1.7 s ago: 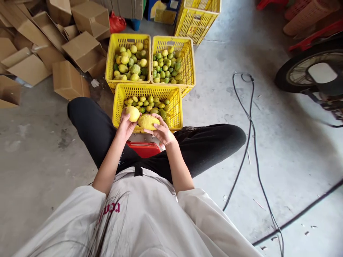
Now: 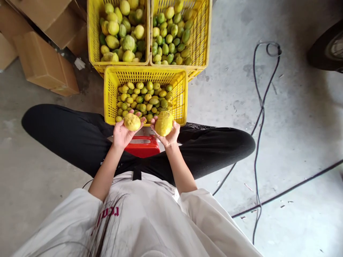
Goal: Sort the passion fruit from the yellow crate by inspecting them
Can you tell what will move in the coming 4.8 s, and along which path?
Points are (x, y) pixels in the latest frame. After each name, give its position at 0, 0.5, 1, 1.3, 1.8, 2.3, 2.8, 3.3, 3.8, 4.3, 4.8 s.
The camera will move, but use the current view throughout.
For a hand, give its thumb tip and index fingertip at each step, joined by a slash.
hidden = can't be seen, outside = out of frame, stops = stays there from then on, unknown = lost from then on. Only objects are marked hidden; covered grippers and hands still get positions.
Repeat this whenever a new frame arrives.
small round yellow fruit: (132, 122) (127, 125) (129, 129) (132, 126) (137, 128) (136, 122) (140, 130) (140, 131) (139, 125) (139, 126) (138, 122)
large oblong yellow fruit: (164, 124) (159, 126) (163, 127) (164, 126) (160, 126) (163, 120) (159, 126) (157, 128) (154, 123) stops
left hand: (123, 114)/(130, 109) (119, 113)/(128, 113) (122, 114)/(129, 116) (122, 112)/(133, 113) (136, 118)/(136, 118) (128, 117)/(135, 108) (138, 123)/(141, 120) (140, 129)/(142, 123) (136, 120)/(137, 115) (143, 125)/(139, 118) (136, 117)/(135, 114)
right hand: (172, 116)/(162, 114) (164, 119)/(161, 114) (165, 116)/(159, 117) (169, 114)/(159, 115) (160, 119)/(155, 116) (170, 119)/(161, 108) (163, 124)/(153, 114) (160, 127)/(152, 114) (164, 120)/(157, 110) (155, 123)/(153, 117) (158, 120)/(153, 115)

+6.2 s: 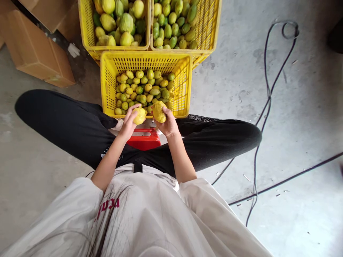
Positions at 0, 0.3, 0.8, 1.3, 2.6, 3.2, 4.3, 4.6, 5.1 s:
small round yellow fruit: hidden (140, 118) (135, 117) (139, 115) hidden (133, 125) (135, 115) (133, 112) (137, 113)
large oblong yellow fruit: (160, 111) (160, 113) (154, 114) (159, 110) (162, 115) (156, 112) (153, 116) (154, 114) (157, 114)

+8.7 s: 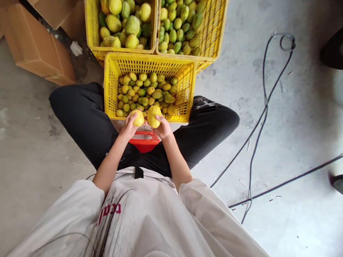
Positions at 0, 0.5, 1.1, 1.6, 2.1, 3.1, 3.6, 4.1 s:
large oblong yellow fruit: (154, 116) (151, 115) (150, 119) (154, 118) (152, 121) (154, 121) outside outside
left hand: (138, 110)/(140, 111) (130, 110)/(134, 109) (141, 113)/(139, 114) (145, 117)/(142, 112) (140, 118)/(140, 117) (132, 116)/(133, 116) unknown
right hand: (153, 116)/(151, 109) (159, 110)/(154, 106) (151, 111)/(152, 111) (153, 111)/(152, 109) (154, 113)/(152, 114) (158, 115)/(155, 116) (161, 34)/(147, 25) (173, 97)/(176, 93)

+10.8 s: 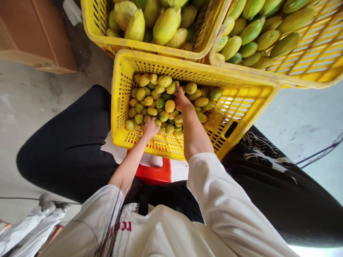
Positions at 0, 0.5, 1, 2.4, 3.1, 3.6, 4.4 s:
round yellow-green fruit: hidden hidden hidden (147, 202) (144, 181) (138, 181) (144, 185)
pointed yellow-green fruit: hidden hidden (182, 95) (179, 203) (178, 183) (180, 190) (178, 196)
left hand: (157, 125)/(156, 119) (157, 125)/(155, 119) (162, 116)/(156, 108) (147, 213)/(151, 185) (136, 176)/(146, 173) (123, 170)/(146, 170) (147, 187)/(149, 172)
right hand: (174, 82)/(168, 92) (175, 82)/(167, 90) (187, 87)/(179, 102) (180, 219)/(182, 186) (181, 189)/(180, 168) (179, 195)/(181, 176) (177, 202)/(177, 176)

